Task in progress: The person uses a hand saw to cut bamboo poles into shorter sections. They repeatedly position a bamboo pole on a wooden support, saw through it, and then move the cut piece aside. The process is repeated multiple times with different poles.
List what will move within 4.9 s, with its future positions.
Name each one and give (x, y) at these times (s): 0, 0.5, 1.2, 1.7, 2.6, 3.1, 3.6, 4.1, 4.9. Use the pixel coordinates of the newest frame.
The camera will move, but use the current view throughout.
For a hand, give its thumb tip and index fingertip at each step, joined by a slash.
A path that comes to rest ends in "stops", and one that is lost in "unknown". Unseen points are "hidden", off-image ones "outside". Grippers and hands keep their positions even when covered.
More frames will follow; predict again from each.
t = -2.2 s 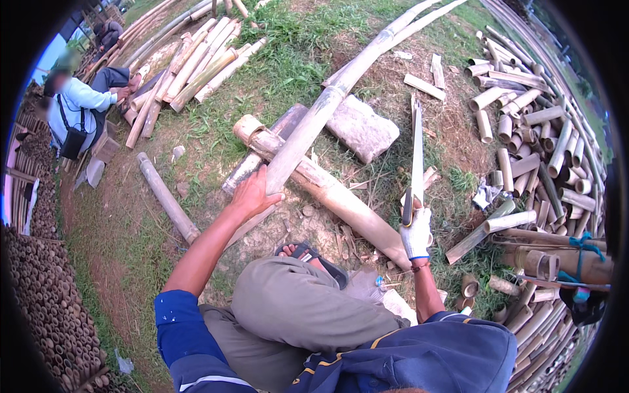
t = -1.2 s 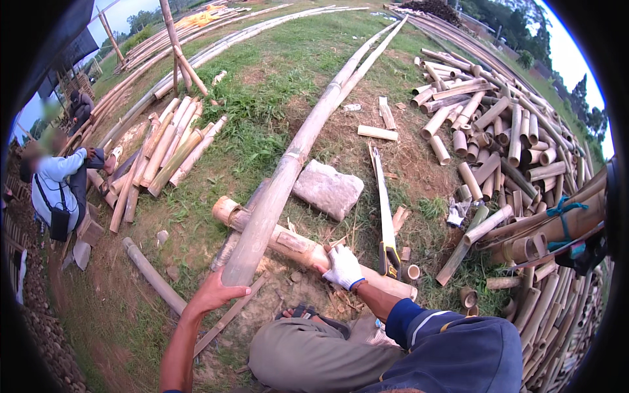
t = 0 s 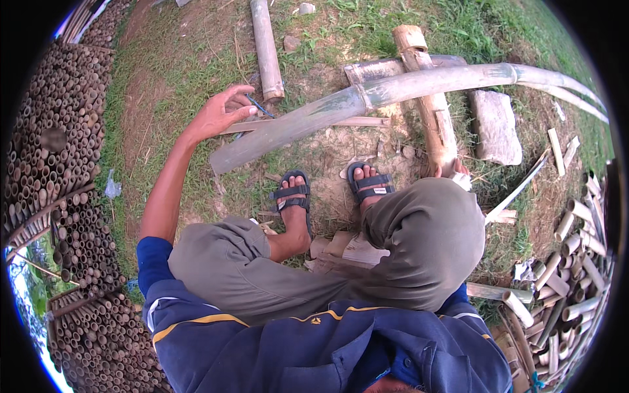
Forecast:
long bamboo pole: (452, 79) (453, 79) (433, 79) (471, 77) (454, 79) (460, 78) (432, 80) (435, 64) (435, 70)
thin flat bamboo measuring stick: (339, 122) (224, 126) (313, 194) (282, 132) (318, 113) (317, 113) (279, 135) (378, 104) (277, 140)
left hand: (256, 115)/(255, 93) (276, 138)/(278, 115) (294, 150)/(296, 130) (296, 129)/(298, 110) (298, 138)/(292, 106) (309, 141)/(304, 104) (261, 163)/(255, 124) (340, 126)/(337, 82) (360, 116)/(353, 81)
right hand: (429, 162)/(444, 153) (352, 135)/(350, 126) (443, 174)/(432, 159) (417, 102)/(411, 86) (392, 92)/(383, 77) (395, 93)/(386, 74) (350, 109)/(342, 96) (388, 108)/(389, 87) (461, 227)/(471, 225)

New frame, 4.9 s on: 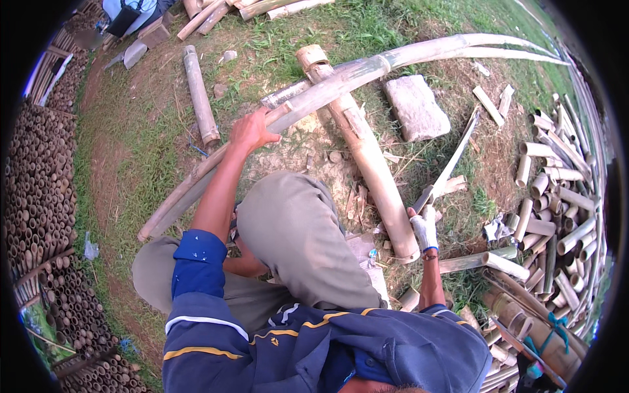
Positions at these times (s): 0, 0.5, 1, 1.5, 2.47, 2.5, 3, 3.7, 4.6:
hand saw with black and yellow handle: (450, 167) (414, 113) (298, 121) (323, 153) (293, 114) (290, 114) (295, 113) (282, 99) (323, 174)
thin flat bamboo measuring stick: (204, 169) (210, 163) (203, 170) (208, 168) (207, 170) (205, 170) hidden hidden (171, 209)
left hand: (280, 137)/(270, 110) (277, 140)/(267, 112) (277, 141)/(266, 114) (278, 141)/(267, 117) (283, 142)/(269, 115) (282, 141)/(267, 113) (287, 136)/(270, 105) (284, 136)/(274, 119) (283, 145)/(272, 129)
right hand: (411, 211)/(422, 207) (397, 220)/(401, 191) (341, 186)/(341, 159) (379, 227)/(375, 204) (330, 170)/(328, 140) (332, 176)/(331, 146) (329, 173)/(330, 140) (314, 141)/(315, 112) (365, 237)/(369, 209)

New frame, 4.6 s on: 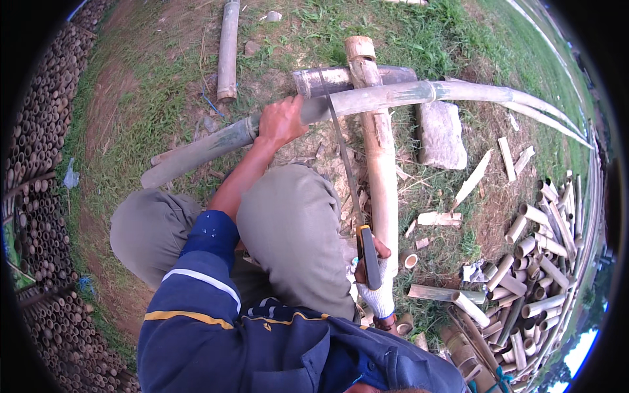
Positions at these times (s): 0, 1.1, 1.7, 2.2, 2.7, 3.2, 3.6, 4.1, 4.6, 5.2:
hand saw with black and yellow handle: (350, 179) (339, 125) (335, 110) (342, 105) (346, 152) (354, 189) (330, 97) (336, 81) (343, 154) (352, 183)
right hand: (359, 246)/(372, 220) (348, 199)/(361, 169) (343, 179)/(356, 148) (351, 170)/(360, 144) (354, 218)/(369, 192) (357, 258)/(373, 235) (342, 161)/(353, 135) (342, 139)/(354, 113) (354, 226)/(366, 198) (363, 241)/(368, 223)

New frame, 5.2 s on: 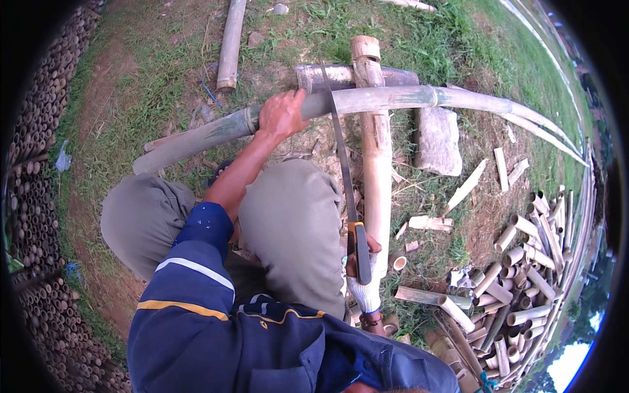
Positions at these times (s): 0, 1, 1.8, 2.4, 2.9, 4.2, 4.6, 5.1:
hand saw with black and yellow handle: (347, 182) (331, 91) (344, 180) (339, 155) (331, 107) (337, 107) (350, 193) (347, 183)
right hand: (355, 240)/(361, 222) (338, 163)/(352, 135) (348, 250)/(362, 221) (343, 221)/(355, 198) (332, 178)/(345, 151) (338, 158)/(351, 132) (358, 262)/(370, 233) (351, 244)/(365, 215)

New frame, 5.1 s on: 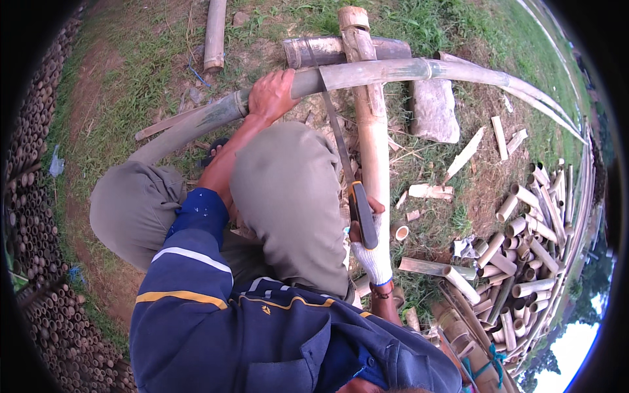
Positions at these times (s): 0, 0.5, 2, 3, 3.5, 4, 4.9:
hand saw with black and yellow handle: (343, 152) (324, 74) (338, 157) (323, 78) (336, 135) (348, 201) (328, 93)
right hand: (351, 215)/(364, 184) (330, 137)/(344, 112) (343, 218)/(356, 193) (334, 138)/(344, 108) (345, 194)/(355, 161) (351, 248)/(363, 213) (324, 153)/(340, 124)

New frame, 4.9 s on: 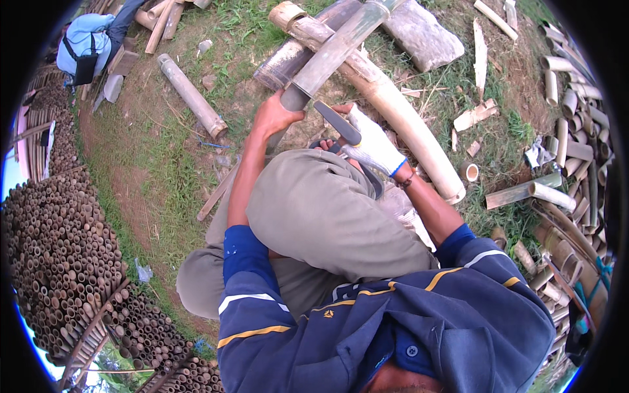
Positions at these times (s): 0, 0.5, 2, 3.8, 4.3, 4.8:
hand saw with black and yellow handle: (307, 98) (360, 150) (290, 90) (321, 103) (329, 108) (334, 109)
long bamboo pole: (354, 34) (345, 35) (355, 27) (376, 7) stops
short bamboo section: hidden hidden hidden (109, 145) (180, 153) (187, 131)
left hand: (300, 116)/(284, 95) (296, 120)/(281, 96) (299, 118)/(286, 95) (115, 137)/(91, 147) (199, 189)/(195, 198) (214, 158)/(207, 157)
right hand: (342, 149)/(338, 115) (400, 204)/(394, 173) (337, 147)/(334, 115) (401, 182)/(398, 166) stops

